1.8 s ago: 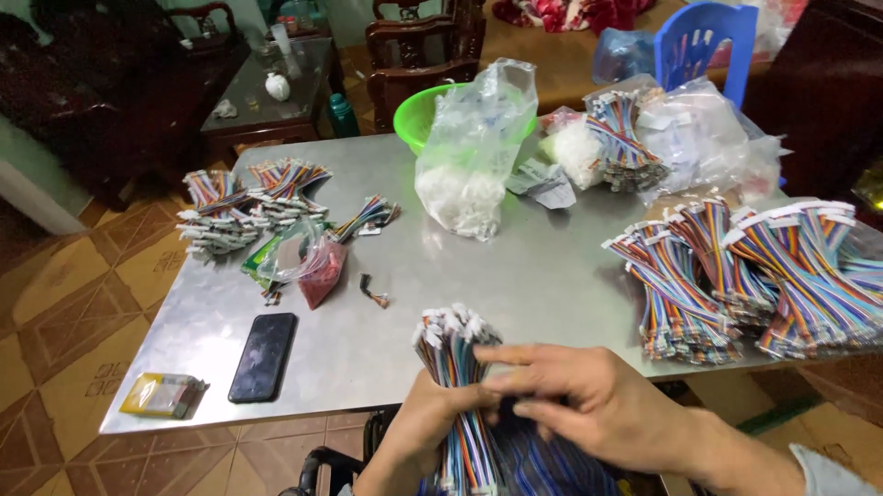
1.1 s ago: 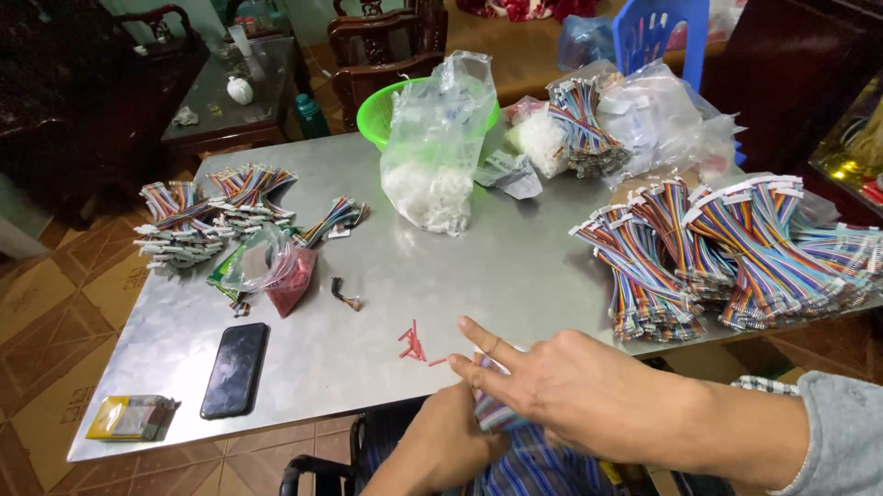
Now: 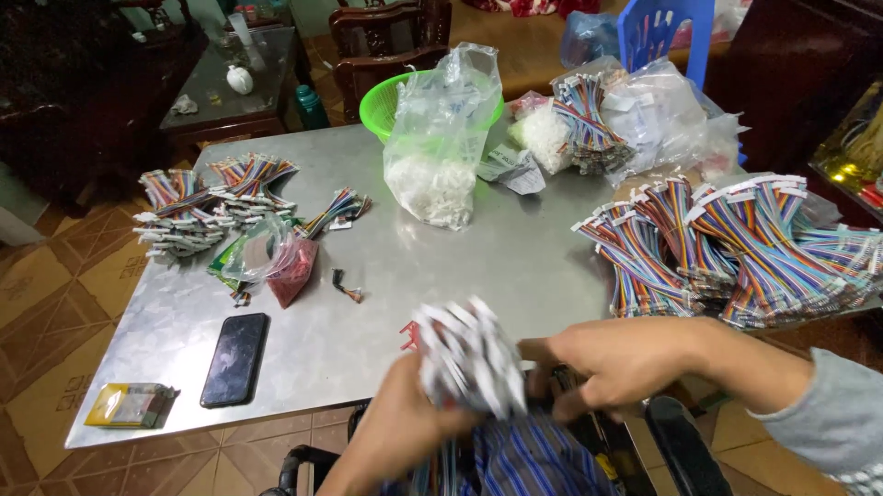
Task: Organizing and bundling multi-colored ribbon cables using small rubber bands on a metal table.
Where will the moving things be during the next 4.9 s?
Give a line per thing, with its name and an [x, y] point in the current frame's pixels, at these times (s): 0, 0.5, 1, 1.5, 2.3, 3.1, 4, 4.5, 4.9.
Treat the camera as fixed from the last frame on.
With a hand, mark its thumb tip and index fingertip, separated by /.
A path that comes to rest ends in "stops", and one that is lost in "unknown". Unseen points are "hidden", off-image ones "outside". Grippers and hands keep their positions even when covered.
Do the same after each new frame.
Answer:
bundle of rainbow ribbon cables: [466, 369] [473, 366] [619, 288] [667, 236] stops
bundle of rainbow ribbon cables: [251, 189] [251, 189] [251, 189] [251, 189] [251, 189] [249, 190] [221, 68] [480, 300] [472, 373]
yellow rubber band: hidden hidden hidden hidden hidden hidden [214, 84] [476, 306] [463, 385]
left hand: [489, 413]/[497, 375] [497, 366]/[487, 348] [505, 425]/[489, 329] unknown
right hand: [560, 418]/[529, 395] [482, 447]/[471, 352] [635, 324]/[613, 291] [662, 252]/[697, 216] [527, 283]/[527, 243] [407, 278]/[420, 281] [408, 273]/[423, 281] [474, 303]/[473, 311] [476, 370]/[470, 355]

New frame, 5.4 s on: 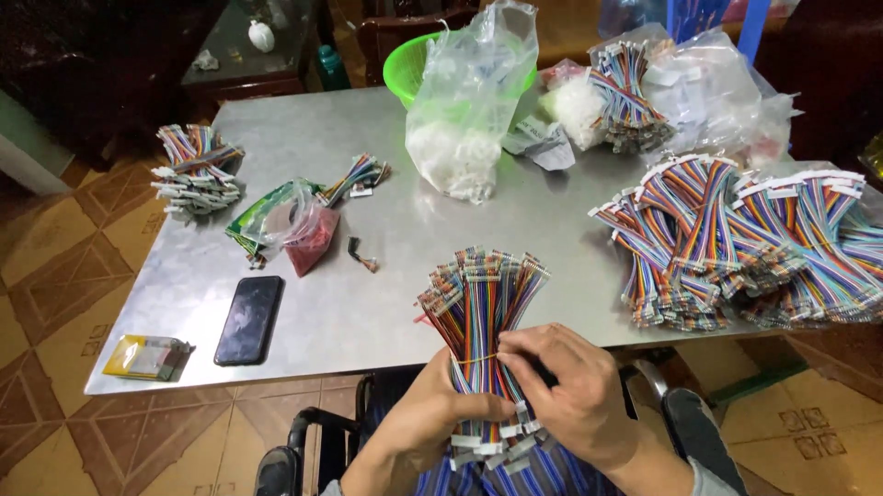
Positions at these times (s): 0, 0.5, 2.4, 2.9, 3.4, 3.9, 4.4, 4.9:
bundle of rainbow ribbon cables: [480, 351] [474, 367] [312, 427] [326, 354] [370, 285] [366, 276] [356, 279] [356, 279]
yellow rubber band: [479, 358] [488, 382] [523, 212] stops
small black wired connector: [360, 255] [360, 255] [360, 255] [491, 224] [511, 240] [508, 243] [462, 296] [482, 273]
left hand: [514, 406]/[511, 347] [506, 427]/[497, 388] [344, 414]/[364, 404] [347, 356]/[366, 358] [328, 274]/[402, 261] [417, 285]/[351, 228] [309, 231]/[313, 215] [327, 224]/[312, 254]
right hand: [498, 353]/[501, 339] [539, 386]/[537, 378] [413, 255]/[398, 250] [499, 245]/[483, 222] [529, 248]/[515, 244] [508, 263]/[506, 264] [479, 303]/[453, 291] [490, 259]/[487, 268]

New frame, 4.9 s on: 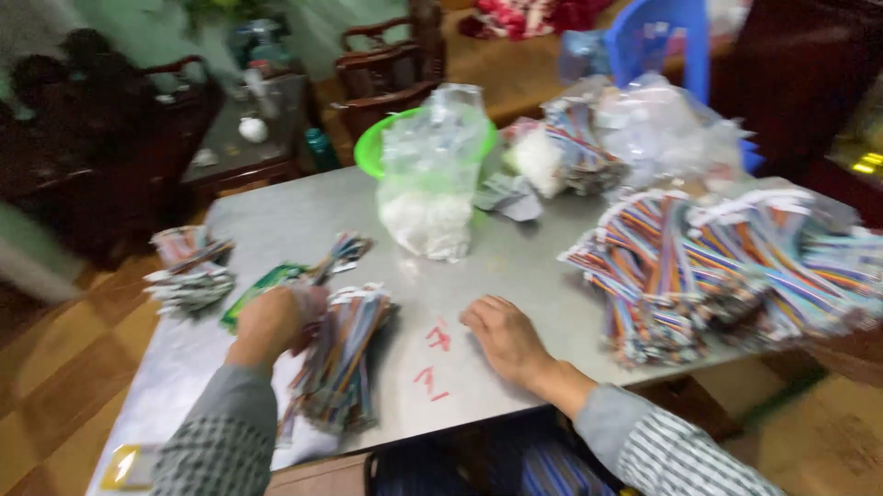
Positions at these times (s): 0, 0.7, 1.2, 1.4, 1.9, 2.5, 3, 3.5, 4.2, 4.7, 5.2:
small black wired connector: [462, 332] [484, 300] [507, 285] hidden hidden hidden [680, 387] [671, 325] [683, 249] [690, 221] [531, 359]
handful of small red pieces: hidden hidden hidden hidden hidden hidden hidden [270, 305] [247, 297] [432, 336] [455, 341]
left hand: [314, 304]/[302, 333] [291, 305]/[285, 323] [290, 286]/[284, 316] [289, 300]/[283, 307] [286, 294]/[277, 308] [311, 300]/[293, 327] [279, 299]/[291, 305] [268, 291]/[271, 284] [250, 285]/[254, 274] [415, 333]/[430, 324] [449, 356]/[448, 341]
right hand: [470, 316]/[470, 325] [485, 292]/[491, 313] [504, 296]/[503, 291] [636, 295]/[633, 273] [740, 243]/[787, 203] [778, 220]/[804, 184] [657, 400]/[650, 365] [660, 335]/[651, 313] [656, 267]/[663, 204] [656, 246]/[666, 209] [523, 373]/[518, 365]

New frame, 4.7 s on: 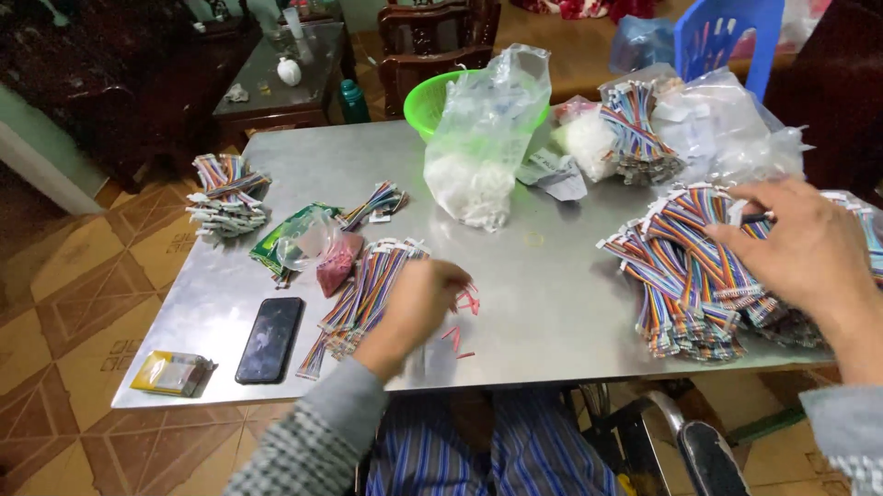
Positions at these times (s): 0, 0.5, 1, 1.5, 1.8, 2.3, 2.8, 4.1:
small black wired connector: [751, 215] [565, 326] [529, 314] [516, 312] [518, 310] [542, 305] [557, 369] [505, 370]
handful of small red pieces: [464, 293] [482, 303] [465, 309] stops
single rainbow ribbon cable: hidden hidden hidden [407, 243] [385, 232] [365, 219] [535, 318] [530, 338]
left hand: [450, 287]/[465, 281] [477, 315]/[477, 301] [422, 277]/[424, 245] [402, 243]/[406, 235] [382, 233]/[392, 225] [344, 231]/[345, 205] [480, 350]/[477, 330] [488, 357]/[493, 349]
right hand: [708, 236]/[724, 201] [552, 340]/[549, 331] [519, 311]/[515, 305] [507, 303]/[506, 305] [511, 308]/[507, 304] [537, 294]/[523, 295] [529, 347]/[518, 319] [515, 370]/[479, 334]

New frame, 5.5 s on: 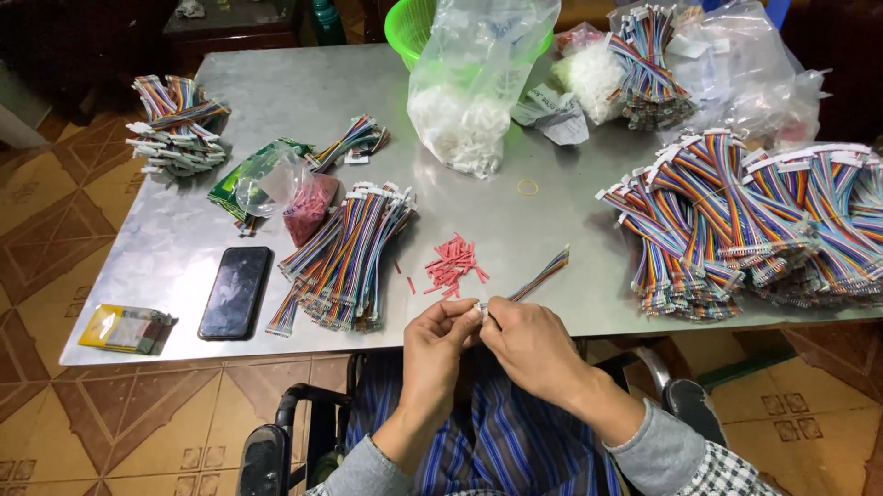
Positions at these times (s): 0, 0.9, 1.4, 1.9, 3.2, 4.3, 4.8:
small black wired connector: [487, 313] [559, 245] [499, 264] [517, 250] [525, 296] [492, 309] [486, 303]
single rainbow ribbon cable: [528, 285] [523, 223] stops
single rainbow ribbon cable: hidden hidden [373, 206] [347, 216] [542, 280] [536, 288] [530, 280]
left hand: [478, 311]/[477, 303] [379, 208]/[370, 193] [372, 207]/[366, 189] [330, 166]/[343, 147] [468, 297]/[468, 279] [484, 311]/[486, 303] [478, 305]/[478, 295]
right hand: [489, 321]/[502, 331] [547, 262]/[547, 244] [495, 273]/[490, 264] [515, 259]/[500, 243] [508, 303]/[493, 272] [494, 310]/[510, 321] [493, 309]/[507, 321]

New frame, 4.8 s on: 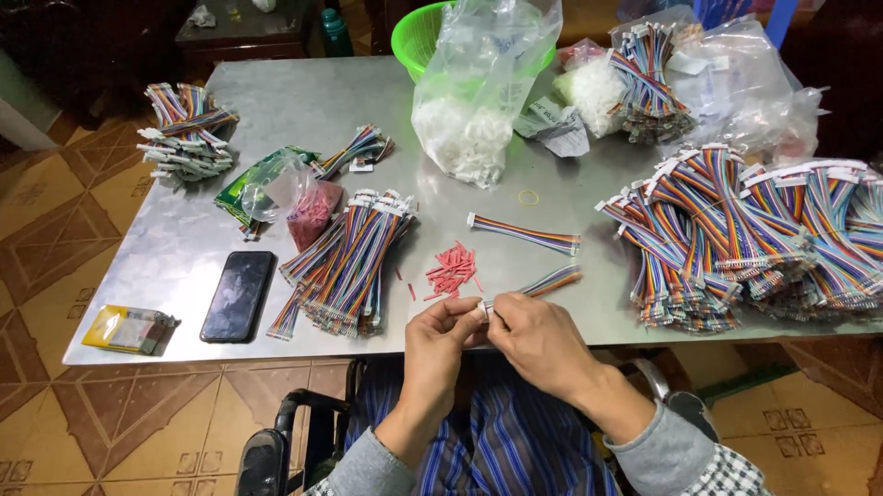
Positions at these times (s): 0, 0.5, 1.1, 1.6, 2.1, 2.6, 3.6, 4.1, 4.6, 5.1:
small black wired connector: [490, 311] [504, 306] [518, 271] [504, 281] [479, 298] [538, 299] [501, 322] [496, 313] [489, 309] [521, 266]
single rainbow ribbon cable: [534, 289] [537, 296] [530, 219] stops
single rainbow ribbon cable: hidden hidden [387, 215] [389, 151] [436, 221] [496, 242] [533, 290] [545, 295] [533, 285] [521, 230]
left hand: [482, 313]/[482, 302] [476, 308]/[478, 300] [390, 226]/[384, 202] [368, 165]/[391, 143] [374, 206]/[389, 180] [443, 287]/[437, 270] [482, 309]/[485, 299] [486, 315]/[488, 305] [477, 308]/[477, 299] [434, 271]/[434, 251]
right hand: [496, 317]/[510, 329] [492, 317]/[506, 285] [502, 285]/[507, 268] [500, 288]/[498, 280] [472, 308]/[465, 301] [515, 304]/[505, 294] [491, 324]/[473, 290] [497, 316]/[514, 326] [494, 317]/[508, 327] [518, 284]/[528, 275]

